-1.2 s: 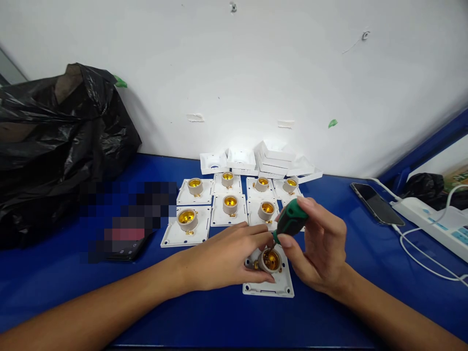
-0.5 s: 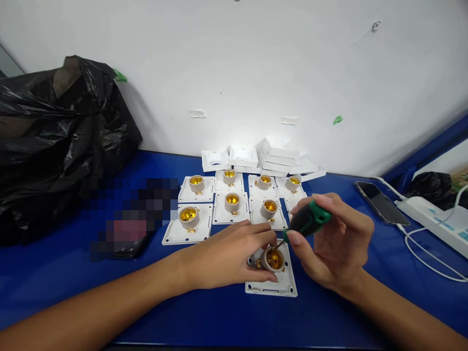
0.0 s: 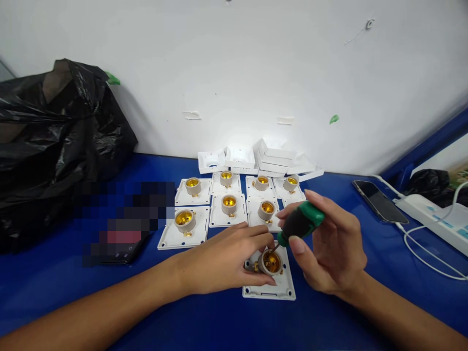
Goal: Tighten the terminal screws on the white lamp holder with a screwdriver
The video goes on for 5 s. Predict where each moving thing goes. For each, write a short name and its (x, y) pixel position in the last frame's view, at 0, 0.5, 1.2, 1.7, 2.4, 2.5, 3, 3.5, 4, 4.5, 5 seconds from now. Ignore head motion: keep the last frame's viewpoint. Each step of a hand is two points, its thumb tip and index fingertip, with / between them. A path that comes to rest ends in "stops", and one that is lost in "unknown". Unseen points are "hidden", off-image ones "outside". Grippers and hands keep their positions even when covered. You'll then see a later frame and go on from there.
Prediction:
left hand: (276, 287)/(274, 258) (278, 289)/(280, 256) (278, 289)/(282, 249) (277, 289)/(281, 250) (278, 288)/(278, 257) stops
right hand: (288, 242)/(318, 199) (280, 246)/(315, 210) (284, 235)/(322, 199) (277, 237)/(316, 203) (281, 239)/(315, 205) (277, 237)/(318, 205) (277, 241)/(316, 209) (277, 239)/(309, 205) (283, 243)/(322, 217) (279, 243)/(326, 218) (283, 245)/(319, 209)

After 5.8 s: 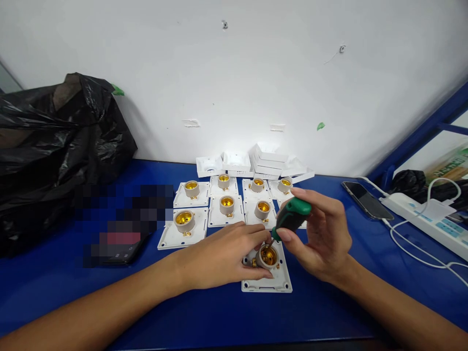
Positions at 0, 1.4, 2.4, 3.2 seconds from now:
green and black screwdriver: (290, 217) (287, 217) (285, 215) (281, 215)
right hand: (276, 234)/(303, 195) (279, 234)/(296, 196) (276, 235)/(298, 196) (273, 235)/(289, 191)

